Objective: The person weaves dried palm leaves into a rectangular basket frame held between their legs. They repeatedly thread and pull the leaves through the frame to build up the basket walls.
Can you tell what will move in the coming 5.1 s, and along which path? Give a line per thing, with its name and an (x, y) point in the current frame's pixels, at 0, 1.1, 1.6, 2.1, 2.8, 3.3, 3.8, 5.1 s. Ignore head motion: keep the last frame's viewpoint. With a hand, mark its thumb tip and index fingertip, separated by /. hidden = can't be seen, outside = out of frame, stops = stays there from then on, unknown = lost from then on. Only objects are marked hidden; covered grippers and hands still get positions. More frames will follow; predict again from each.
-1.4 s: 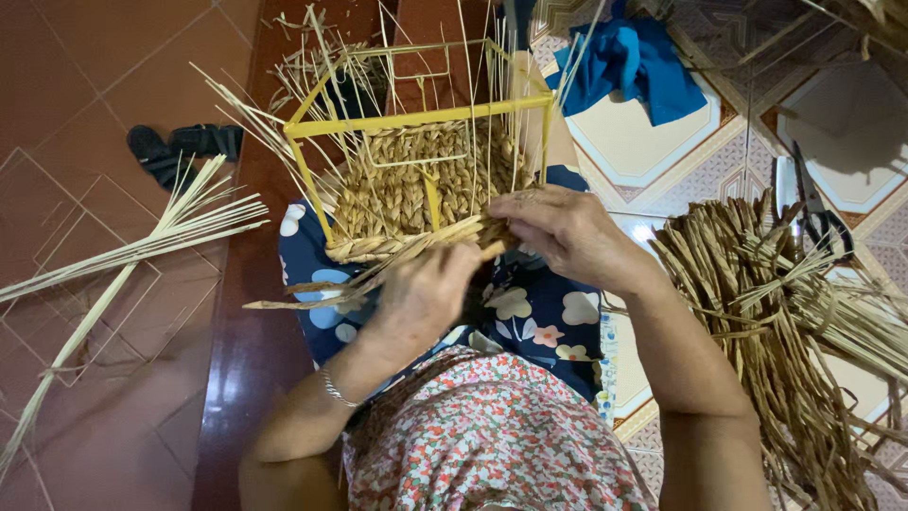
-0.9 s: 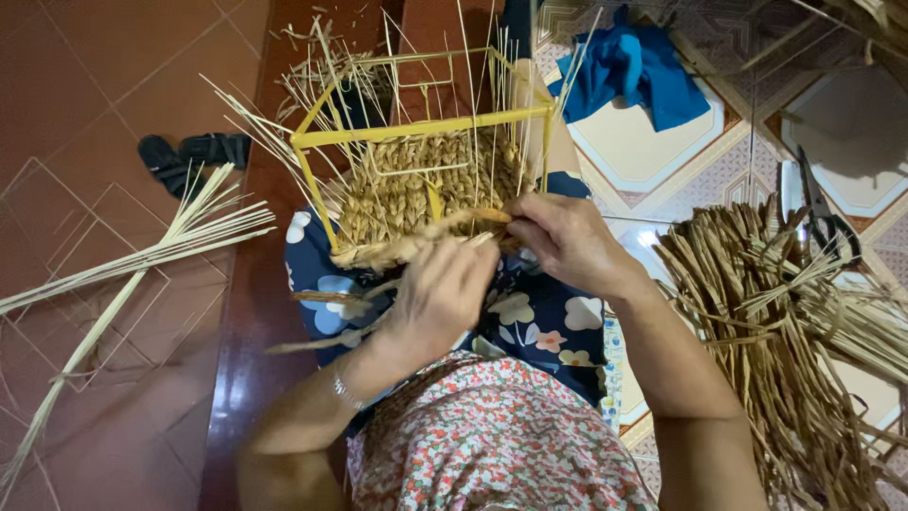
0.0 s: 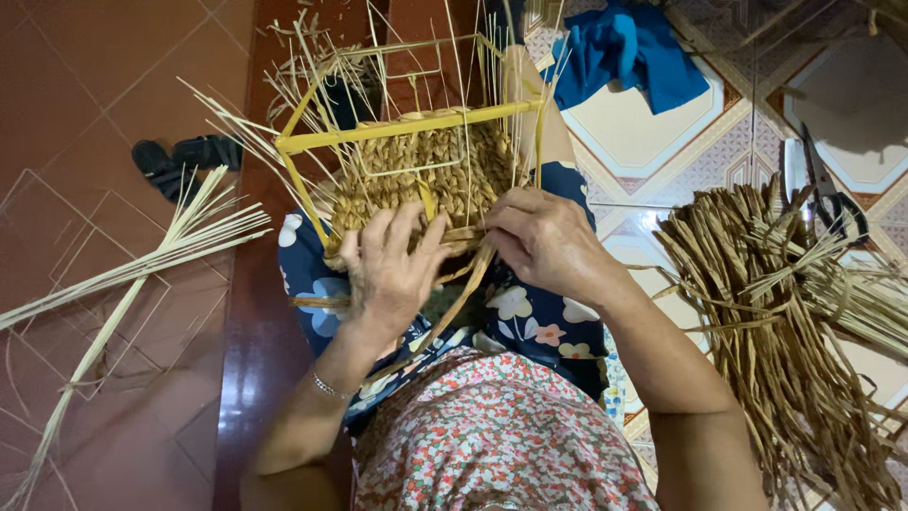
yellow-framed woven basket: (414, 163) (438, 189) (428, 178) (416, 169) (414, 153) (413, 158) (410, 148) (414, 149)
dried palm leaf weaving strand: (451, 309) (475, 303) (466, 295) (366, 303) (379, 255) (386, 262) (386, 252) (372, 232)
left hand: (449, 253)/(443, 221) (435, 278)/(432, 249) (449, 298)/(455, 283) (130, 329)/(113, 318) (477, 236)/(479, 220) (433, 297)/(425, 282) (448, 261)/(453, 234) (423, 276)/(411, 228)
right hand: (493, 233)/(492, 225) (689, 262)/(692, 259) (533, 313)/(527, 299) (497, 229)/(497, 208) (499, 228)/(504, 225) (485, 219)/(466, 209) (482, 218)/(483, 208) (478, 224)/(470, 215)

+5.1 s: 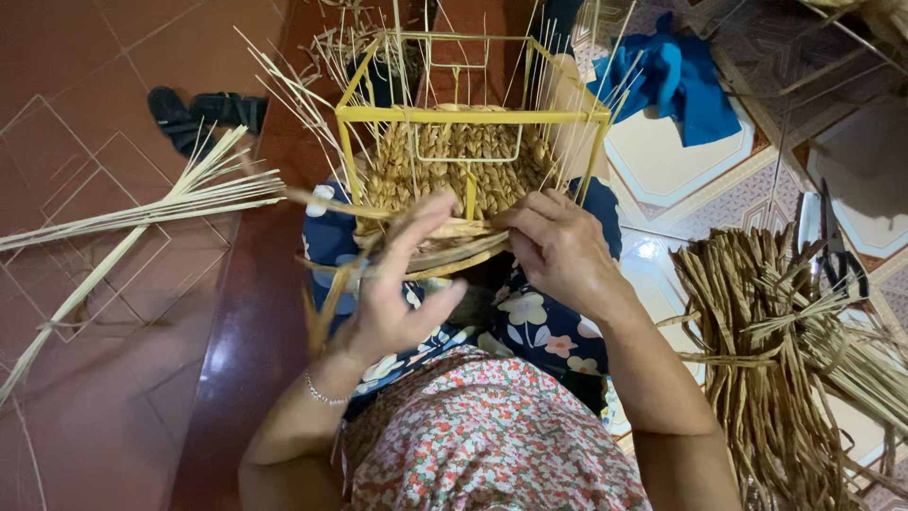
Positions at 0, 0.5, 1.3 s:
dried palm leaf weaving strand: (404, 224) (379, 253) (381, 242)
left hand: (452, 276)/(450, 227) (446, 263)/(453, 238) (440, 262)/(431, 246)
right hand: (510, 234)/(505, 224) (505, 211)/(511, 211) (503, 207)/(509, 208)

